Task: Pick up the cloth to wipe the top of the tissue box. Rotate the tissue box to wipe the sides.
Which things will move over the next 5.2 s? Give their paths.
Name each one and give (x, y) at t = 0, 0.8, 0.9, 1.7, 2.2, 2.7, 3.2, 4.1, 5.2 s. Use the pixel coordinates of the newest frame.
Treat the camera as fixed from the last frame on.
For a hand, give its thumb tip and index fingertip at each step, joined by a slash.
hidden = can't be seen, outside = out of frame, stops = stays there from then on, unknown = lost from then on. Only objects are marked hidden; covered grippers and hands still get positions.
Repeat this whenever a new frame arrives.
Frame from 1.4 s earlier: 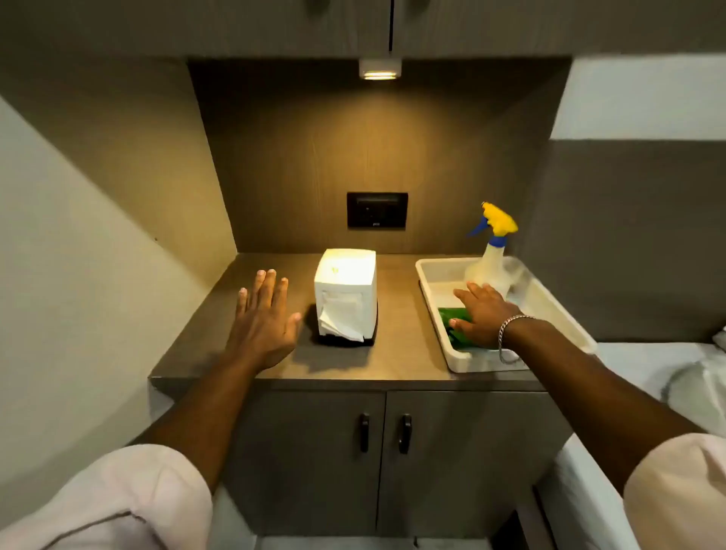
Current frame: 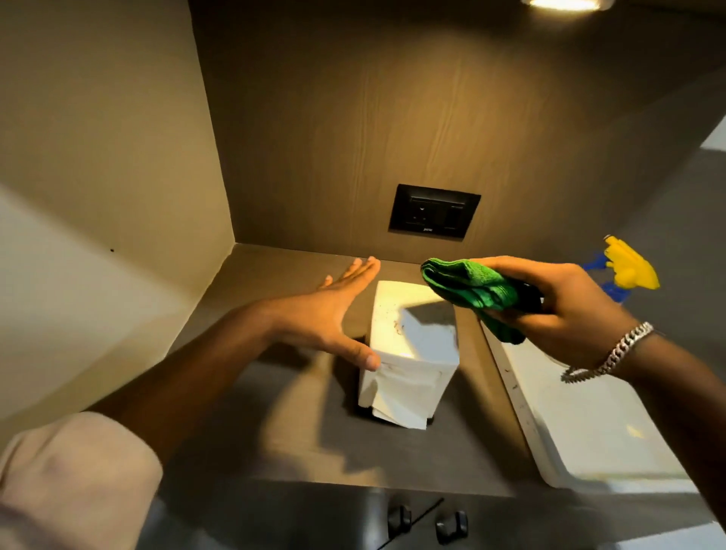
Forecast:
green cloth: (476, 291) (391, 295) (395, 324) (490, 386) (547, 376) (489, 362) (480, 374) (484, 406) (502, 440)
white tissue box: (411, 352) (411, 352) (411, 352) (411, 352) (410, 364) (402, 364) (397, 362) (393, 356) (376, 364)
left hand: (380, 364)/(382, 259) (379, 362)/(384, 267) (380, 364)/(389, 270) (384, 367)/(391, 264) (403, 381)/(454, 304) (435, 325)/(440, 287) (427, 321)/(437, 281) (381, 380)/(438, 290) (441, 319)/(365, 300)
right hand: (493, 310)/(463, 263) (411, 303)/(375, 279) (422, 324)/(373, 307) (525, 402)/(466, 368) (524, 379)/(538, 352) (472, 384)/(480, 340) (468, 401)/(474, 352) (463, 421)/(478, 378) (473, 448)/(497, 404)

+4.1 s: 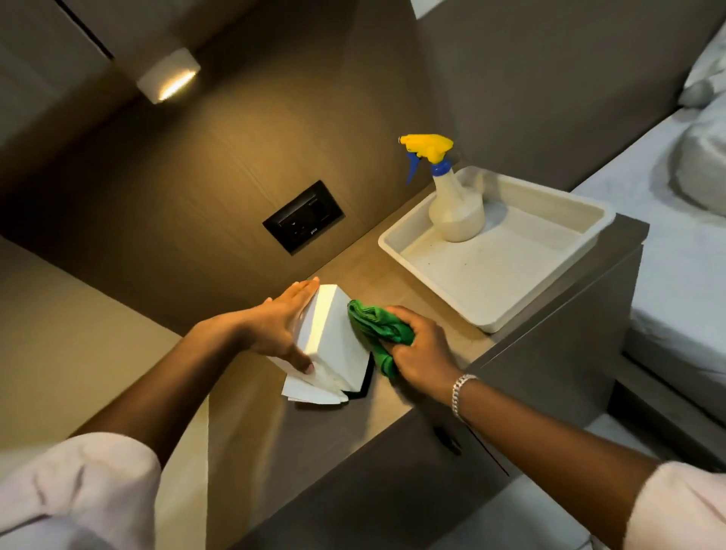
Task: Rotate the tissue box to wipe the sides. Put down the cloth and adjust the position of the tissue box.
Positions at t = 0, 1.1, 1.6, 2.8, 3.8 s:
green cloth: (380, 329) (402, 340) (371, 376) (389, 388) (461, 270)
white tissue box: (329, 342) (331, 355) (340, 356) (339, 358) (331, 337)
left hand: (315, 368)/(318, 278) (329, 296)/(285, 324) (334, 312)/(331, 273) (330, 311)/(329, 274) (336, 330)/(297, 311)
right hand: (388, 346)/(372, 313) (404, 358)/(396, 318) (389, 400)/(363, 358) (391, 409)/(380, 373) (473, 312)/(439, 268)

